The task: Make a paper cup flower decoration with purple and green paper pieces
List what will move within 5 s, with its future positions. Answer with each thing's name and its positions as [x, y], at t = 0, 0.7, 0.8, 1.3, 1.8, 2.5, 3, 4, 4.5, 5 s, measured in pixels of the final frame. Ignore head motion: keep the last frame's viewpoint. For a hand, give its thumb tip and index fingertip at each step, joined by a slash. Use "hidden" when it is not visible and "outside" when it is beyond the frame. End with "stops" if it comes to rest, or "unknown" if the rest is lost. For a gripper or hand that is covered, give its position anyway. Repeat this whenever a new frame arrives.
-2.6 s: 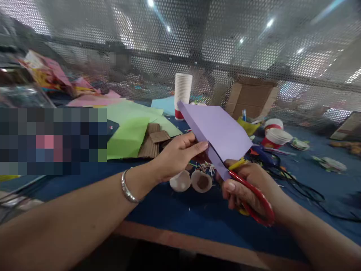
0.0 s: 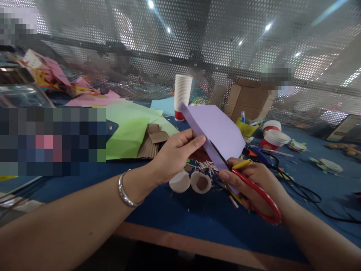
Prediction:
purple paper sheet: [219, 132] [219, 133] [223, 133] [227, 128] [224, 131] [225, 134] [224, 131] [238, 128] [236, 126] [228, 129]
left hand: [209, 138]/[209, 141] [211, 140]/[211, 144] [214, 145]/[213, 149] [216, 146]/[216, 151] [216, 146]/[215, 151] [211, 140]/[211, 143] [212, 140]/[211, 143] [218, 148]/[217, 153] [219, 147]/[217, 152] [216, 145]/[215, 153]
right hand: [214, 177]/[236, 184] [215, 176]/[229, 193] [220, 173]/[227, 196] [215, 173]/[231, 185] [215, 171]/[238, 184] [215, 172]/[236, 185] [214, 178]/[229, 186] [215, 176]/[225, 185] [215, 171]/[235, 186] [215, 170]/[235, 184]

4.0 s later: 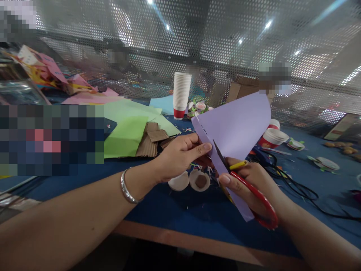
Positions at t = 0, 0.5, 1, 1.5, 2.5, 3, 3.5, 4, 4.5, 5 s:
purple paper sheet: [237, 126] [235, 124] [227, 126] [227, 129] [229, 128] [242, 122] [241, 122] [236, 124] [233, 125] [231, 129]
narrow purple paper strip: hidden hidden hidden hidden [220, 167] [228, 181] [230, 183] [229, 181] stops
left hand: [217, 146]/[216, 151] [218, 145]/[216, 150] [215, 143]/[214, 151] [214, 143]/[211, 152] [213, 142]/[213, 152] [220, 150]/[218, 160] [221, 150]/[214, 163] [221, 150]/[214, 164] [219, 150]/[212, 164] [219, 151]/[211, 167]
right hand: [214, 174]/[224, 183] [214, 169]/[234, 184] [214, 168]/[234, 182] [214, 170]/[234, 183] [217, 177]/[230, 188] [219, 178]/[226, 185] [218, 173]/[232, 186] [217, 170]/[237, 187] [218, 171]/[237, 186] [219, 165]/[238, 187]

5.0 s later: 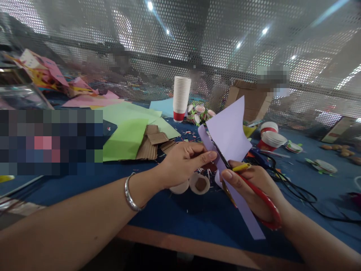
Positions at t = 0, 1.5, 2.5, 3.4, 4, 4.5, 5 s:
purple paper sheet: [230, 133] [233, 144] stops
red and yellow scissors: [244, 185] [230, 183] [232, 191] stops
narrow purple paper strip: [228, 183] [192, 142] [220, 158] [225, 156] [227, 162] [230, 166] [227, 172]
left hand: [218, 154]/[212, 170] [194, 131]/[189, 129] [220, 164]/[212, 156] [223, 173]/[220, 172] [219, 179]/[223, 181] [225, 184]/[225, 185] [231, 181]/[221, 180]
right hand: [219, 168]/[238, 190] [219, 174]/[221, 175] [227, 169]/[222, 169] [219, 165]/[226, 163] [231, 157]/[235, 144] [235, 156]/[237, 158] [229, 158]/[238, 164]

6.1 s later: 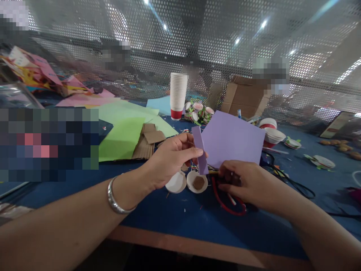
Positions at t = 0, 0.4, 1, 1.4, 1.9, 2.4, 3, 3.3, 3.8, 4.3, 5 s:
red and yellow scissors: [227, 188] [233, 187] [236, 159] [244, 168] [266, 160] [255, 164] [233, 186] [232, 186] [226, 190] [224, 194] [248, 175]
narrow purple paper strip: [200, 151] [197, 146] [192, 139] [185, 134] [188, 136] [188, 137] [189, 137] [190, 139] [197, 154] [196, 153] [210, 175]
left hand: [206, 150]/[202, 147] [204, 146]/[201, 145] [199, 138]/[196, 138] [191, 127]/[187, 132] [194, 132]/[189, 138] [192, 132]/[188, 138] [193, 134]/[187, 140] [197, 135]/[190, 140] [202, 147]/[197, 151] [201, 147]/[197, 151] [218, 175]/[212, 177]
right hand: [223, 184]/[221, 181] [227, 182]/[223, 175] [230, 170]/[228, 150] [233, 169]/[230, 168] [290, 135]/[238, 146] [257, 151]/[236, 151] [211, 182]/[220, 177] [213, 182]/[221, 177] [210, 186]/[217, 184] [208, 191]/[218, 193] [217, 165]/[223, 169]

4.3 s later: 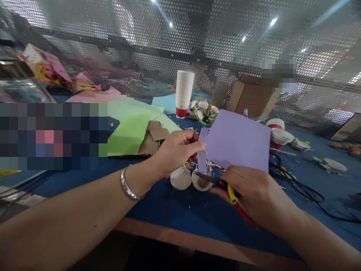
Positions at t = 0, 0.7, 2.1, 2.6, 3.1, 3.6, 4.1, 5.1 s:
red and yellow scissors: [230, 192] [256, 174] [261, 171] [249, 173] [247, 173] [248, 182] [250, 182] [261, 179]
narrow purple paper strip: [202, 151] [216, 172] [217, 164] [218, 157] [219, 156] [224, 166] [224, 169] [232, 175]
left hand: [207, 145]/[203, 149] [225, 172]/[219, 175] [226, 166]/[219, 175] [223, 158]/[220, 169] [224, 157]/[217, 167] [229, 165]/[220, 176] [229, 168]/[218, 180] [237, 184]/[234, 194]
right hand: [213, 188]/[223, 191] [223, 163]/[229, 167] [228, 161]/[232, 166] [219, 169]/[221, 166] [222, 190]/[222, 164] [226, 180]/[225, 169] [220, 171]/[238, 180] [224, 176]/[234, 173]

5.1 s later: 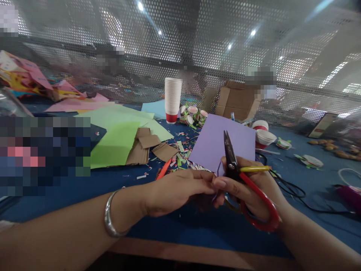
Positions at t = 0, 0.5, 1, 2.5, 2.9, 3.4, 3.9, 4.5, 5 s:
red and yellow scissors: [244, 184] [244, 182] [241, 183] [238, 192] [238, 193] [241, 187] [250, 170] [269, 197] [267, 206]
narrow purple paper strip: [218, 181] [219, 184] [216, 183] [211, 181] [212, 181] [211, 180] [199, 163] [199, 164] [204, 173]
left hand: [222, 190]/[221, 200] [221, 186]/[216, 196] [224, 184]/[208, 201] [219, 175]/[199, 193] [221, 176]/[202, 196] [222, 175]/[201, 191] [205, 158]/[207, 167] [205, 160]/[207, 168] [210, 171]/[208, 183]
right hand: [210, 183]/[220, 178] [210, 180]/[220, 179] [209, 175]/[221, 179] [214, 204]/[218, 185] [209, 193]/[216, 186] [211, 173]/[221, 185] [225, 168]/[232, 167] [264, 194]/[251, 180] [215, 160]/[216, 158]

